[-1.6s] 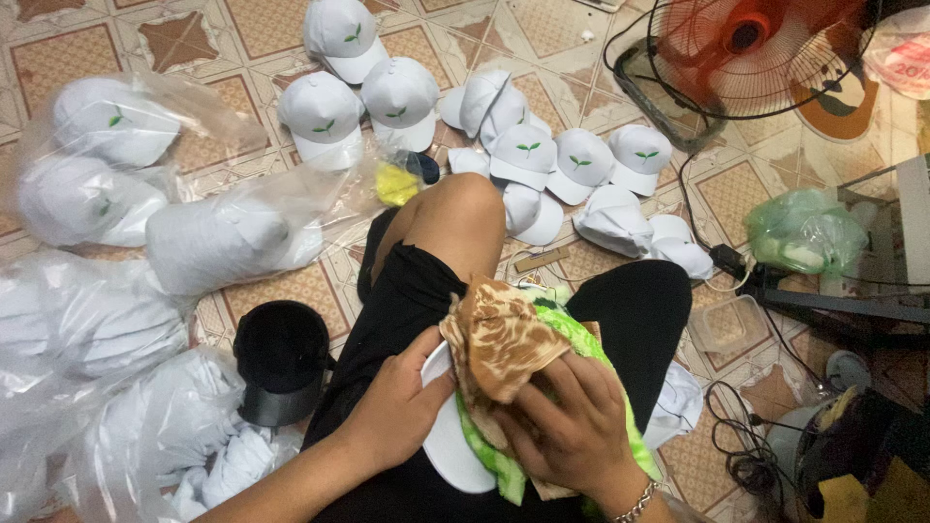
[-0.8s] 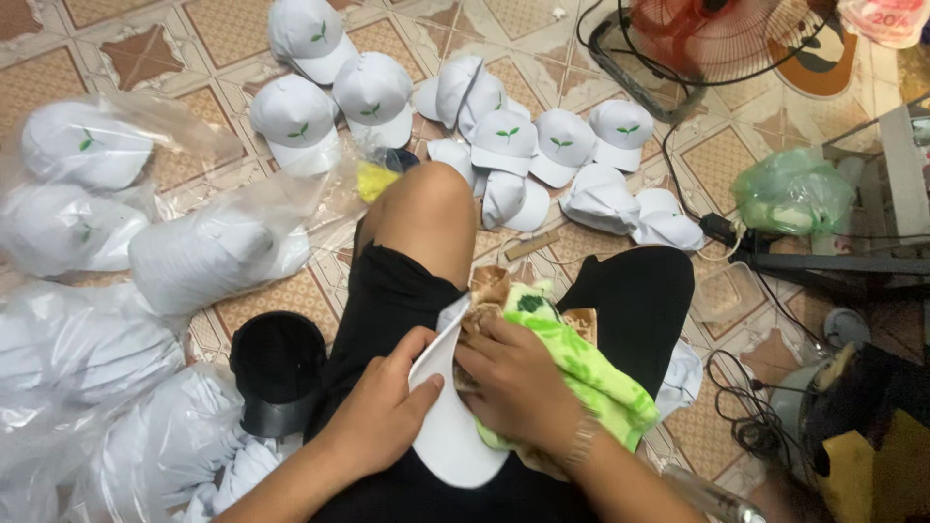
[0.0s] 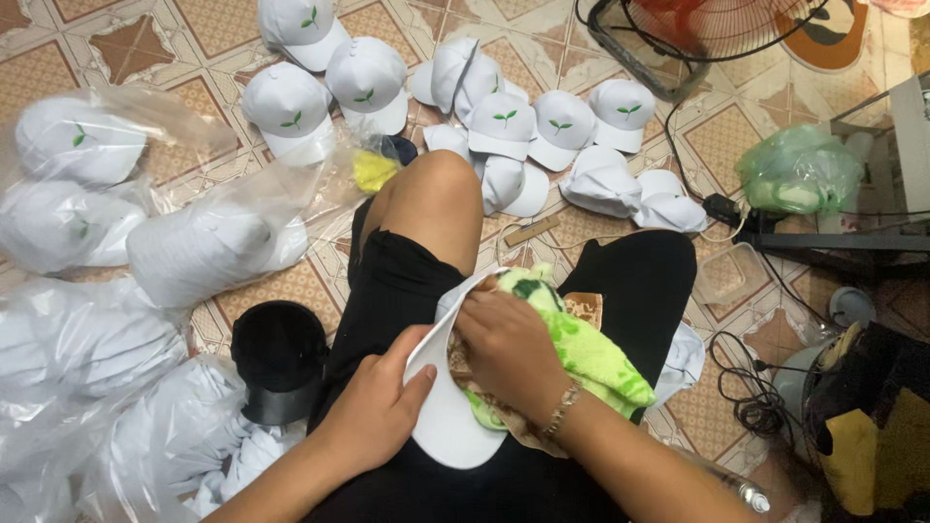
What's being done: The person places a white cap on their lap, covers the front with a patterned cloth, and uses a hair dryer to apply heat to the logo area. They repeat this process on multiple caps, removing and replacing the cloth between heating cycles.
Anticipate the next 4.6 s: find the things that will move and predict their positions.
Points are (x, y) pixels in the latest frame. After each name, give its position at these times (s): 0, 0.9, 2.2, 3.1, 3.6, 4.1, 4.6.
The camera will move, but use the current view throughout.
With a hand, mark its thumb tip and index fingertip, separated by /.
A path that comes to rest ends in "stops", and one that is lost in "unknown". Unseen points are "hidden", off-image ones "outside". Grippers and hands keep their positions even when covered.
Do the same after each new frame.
white cap with green sprout logo: (450, 385) (447, 364) (454, 372) (465, 363) (450, 362) (470, 336) (528, 347)
brown patterned cloth: (477, 349) (587, 334) (587, 334) (559, 407) (489, 386) (515, 283) hidden
light green patterned cloth: (589, 360) (494, 387) (472, 331) (492, 344) (476, 319) hidden hidden
left hand: (433, 368)/(440, 338) (456, 402)/(458, 419) (443, 356)/(434, 376) (468, 403)/(468, 408) (460, 400)/(453, 422) (472, 415)/(450, 443) (570, 491)/(571, 462)
right hand: (465, 335)/(453, 305) (505, 411)/(509, 374) (484, 387)/(458, 339) (570, 420)/(579, 402) (496, 417)/(486, 382) (472, 385)/(477, 384) (665, 412)/(583, 371)

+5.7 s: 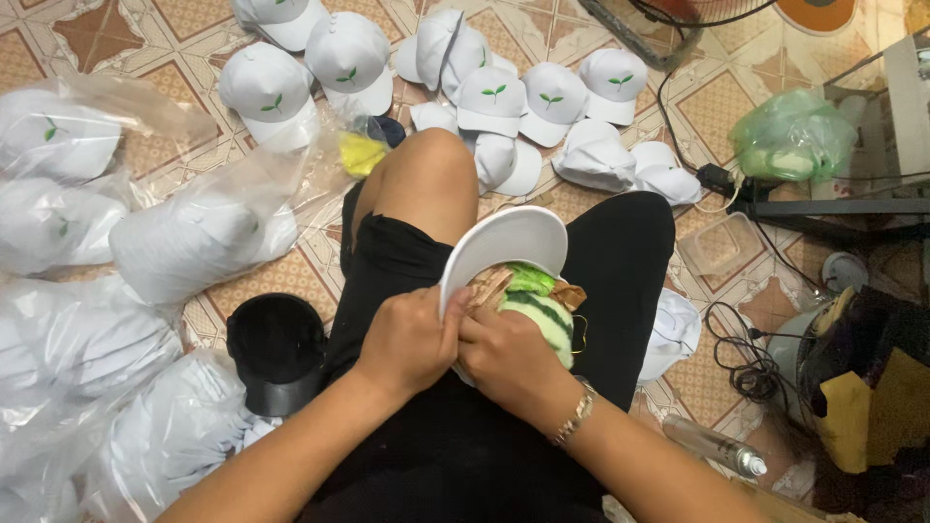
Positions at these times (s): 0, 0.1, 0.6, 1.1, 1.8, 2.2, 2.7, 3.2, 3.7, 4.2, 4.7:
white cap with green sprout logo: (497, 261) (498, 270) (538, 349) (504, 365) (556, 171) (473, 34) (456, 19) outside outside outside outside
white handheld steamer (dryer): hidden hidden hidden hidden hidden hidden (485, 282) (580, 168) (748, 85) (680, 49) (716, 27)
left hand: (466, 294)/(450, 310) (459, 302)/(447, 320) (472, 378)/(460, 378) (471, 340)/(450, 267) (449, 220)/(502, 183) (437, 65)/(452, 38) (418, 53)/(437, 24) (407, 1)/outside (436, 10)/outside (452, 11)/outside (458, 16)/outside
right hand: (464, 352)/(464, 348) (452, 351)/(453, 347) (537, 417)/(570, 377) (538, 343)/(570, 292) (550, 194)/(647, 124) (476, 279)/(487, 273) (487, 305)/(495, 299) (555, 222)/(563, 201) (699, 132)/(685, 110) (671, 97)/(635, 83) (700, 85)/(660, 65)

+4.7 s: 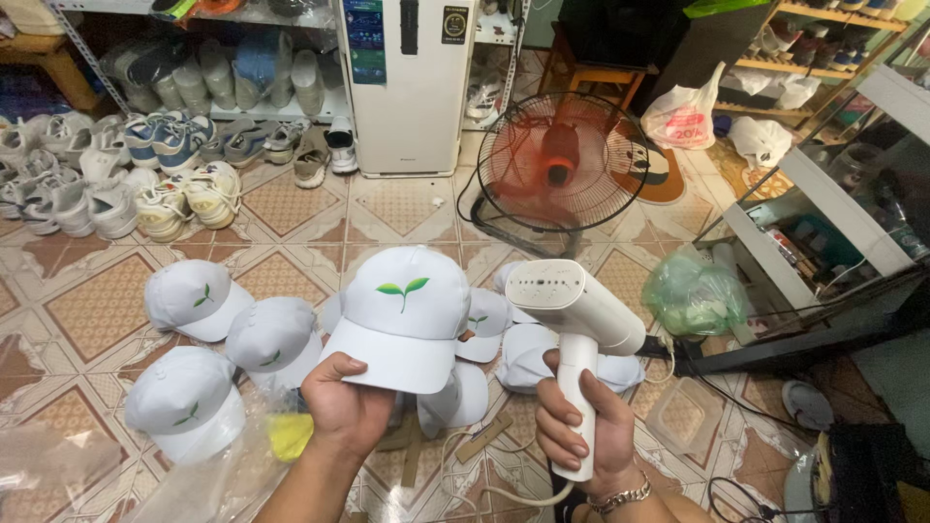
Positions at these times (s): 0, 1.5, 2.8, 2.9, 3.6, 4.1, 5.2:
white cap with green sprout logo: (403, 317) (407, 330) (417, 335) (415, 337) (407, 329) (403, 326) (418, 346)
white handheld steamer (dryer): (578, 323) (534, 340) (552, 325) (549, 329) (528, 342) (532, 322) (548, 349)
left hand: (354, 363)/(377, 312) (373, 383)/(400, 334) (376, 384)/(404, 336) (374, 382)/(404, 335) (381, 390)/(405, 343) (380, 387)/(404, 342) (375, 395)/(409, 355)
right hand: (588, 370)/(548, 360) (510, 391)/(519, 373) (526, 381)/(537, 362) (527, 383)/(533, 364) (511, 391)/(520, 379) (512, 369)/(513, 364) (545, 398)/(553, 366)

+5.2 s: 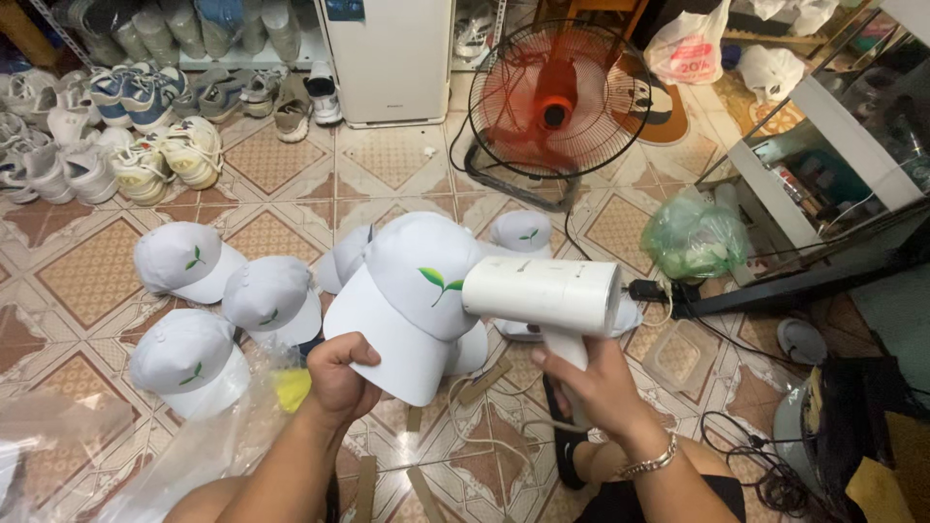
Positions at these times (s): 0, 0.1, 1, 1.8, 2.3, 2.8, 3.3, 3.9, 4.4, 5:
white cap with green sprout logo: (410, 302) (417, 304) (421, 308) (423, 290) (422, 304) (428, 314) (425, 318) (421, 307) (415, 306) (418, 292)
watermelon plush ball: hidden hidden hidden (378, 275) (385, 296) (391, 298) (392, 308) (383, 298) (374, 292) (368, 288)
white handheld steamer (dryer): (545, 301) (562, 283) (562, 284) (530, 292) (500, 332) (518, 317) (501, 338) (501, 331) (503, 314) (494, 316)
left hand: (368, 353)/(402, 311) (372, 355)/(406, 315) (377, 356)/(401, 329) (417, 370)/(425, 338) (417, 379)/(430, 303) (417, 380)/(438, 306) (416, 381)/(441, 320) (415, 377)/(433, 313) (408, 374)/(424, 303) (420, 375)/(411, 282)
right hand: (542, 350)/(550, 318) (552, 340)/(557, 312) (555, 334)/(562, 310) (516, 352)/(525, 329) (520, 375)/(518, 343) (536, 374)/(529, 345) (534, 381)/(525, 353) (524, 376)/(520, 345) (510, 367)/(515, 337) (494, 362)/(501, 340)

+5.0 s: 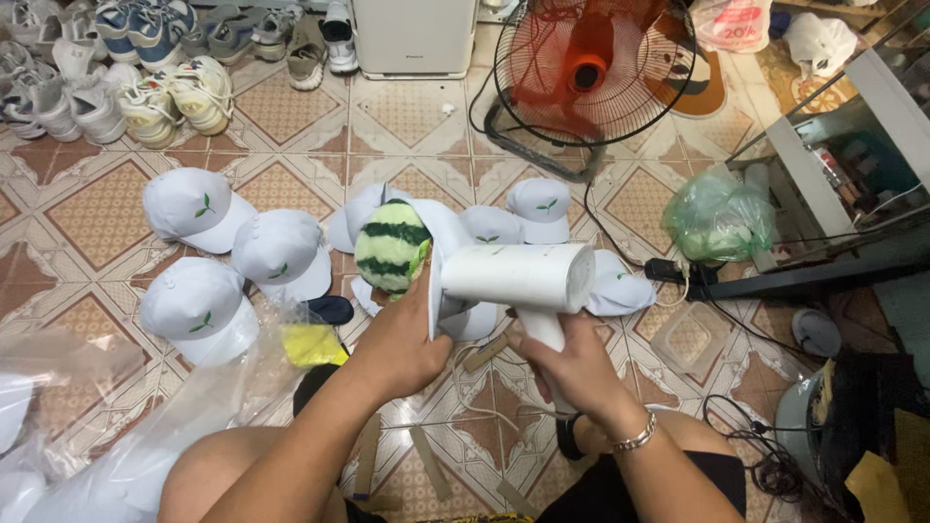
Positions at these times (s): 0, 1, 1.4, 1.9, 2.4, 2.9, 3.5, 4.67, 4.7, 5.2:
white cap with green sprout logo: (443, 254) (440, 259) (438, 255) (448, 266) (444, 278) (455, 276) (444, 269) (439, 264) (441, 262) (432, 261)
watermelon plush ball: (391, 247) (399, 230) (397, 228) (404, 238) (411, 257) (414, 252) (408, 256) (396, 236) stops
white handheld steamer (dryer): (520, 283) (553, 258) (542, 265) (538, 260) (520, 297) (544, 269) (521, 298) (550, 250) (554, 244) (521, 283)
left hand: (442, 339)/(436, 243) (423, 326)/(436, 301) (420, 327)/(433, 297) (429, 338)/(448, 259) (425, 347)/(458, 270) (432, 346)/(462, 270) (436, 342)/(457, 277) (422, 327)/(432, 302) (425, 327)/(434, 303) (427, 328)/(438, 284)
right hand: (518, 330)/(525, 308) (545, 310)/(551, 289) (544, 316)/(551, 292) (535, 326)/(531, 299) (543, 344)/(539, 313) (555, 335)/(554, 305) (544, 348)/(539, 314) (545, 307)/(548, 286) (547, 305)/(552, 284) (529, 332)/(531, 294)

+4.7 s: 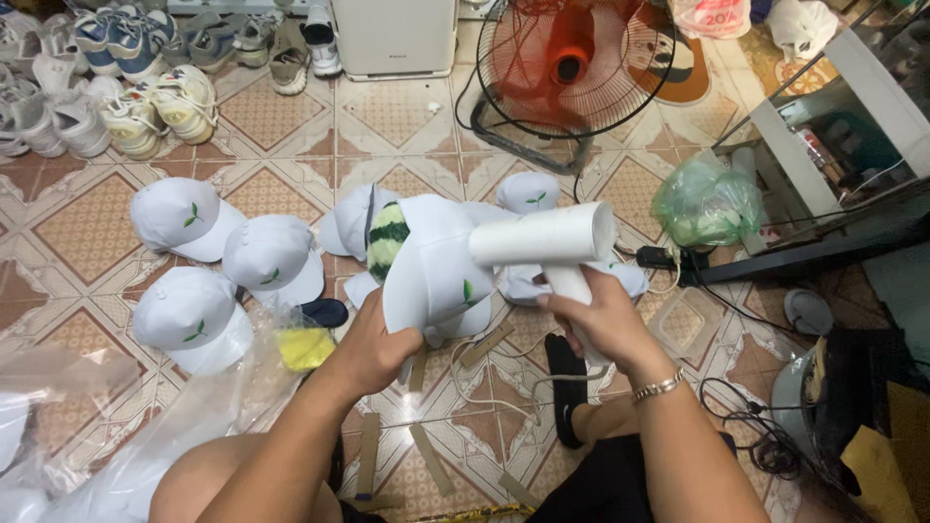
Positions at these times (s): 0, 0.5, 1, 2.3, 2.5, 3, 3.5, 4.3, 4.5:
white cap with green sprout logo: (433, 266) (423, 266) (427, 271) (400, 252) (401, 250) (394, 247) (400, 252) stops
white handheld steamer (dryer): (545, 245) (513, 285) (568, 233) (515, 282) (548, 254) (516, 285) (531, 263) (534, 268) (510, 286)
left hand: (418, 331)/(427, 307) (420, 332)/(431, 288) (400, 308)/(416, 301) (361, 317)/(388, 250) (359, 312)/(389, 248) (358, 315)/(388, 252) (384, 323)/(404, 270) (394, 316)/(420, 283) (392, 318)/(422, 284)
right hand: (539, 306)/(544, 285) (523, 334)/(523, 295) (544, 289)/(556, 270) (518, 324)/(524, 289) (526, 313)/(534, 295) (515, 327)/(523, 295) (497, 324)/(504, 315) (505, 324)/(514, 321) (496, 334)/(508, 312)

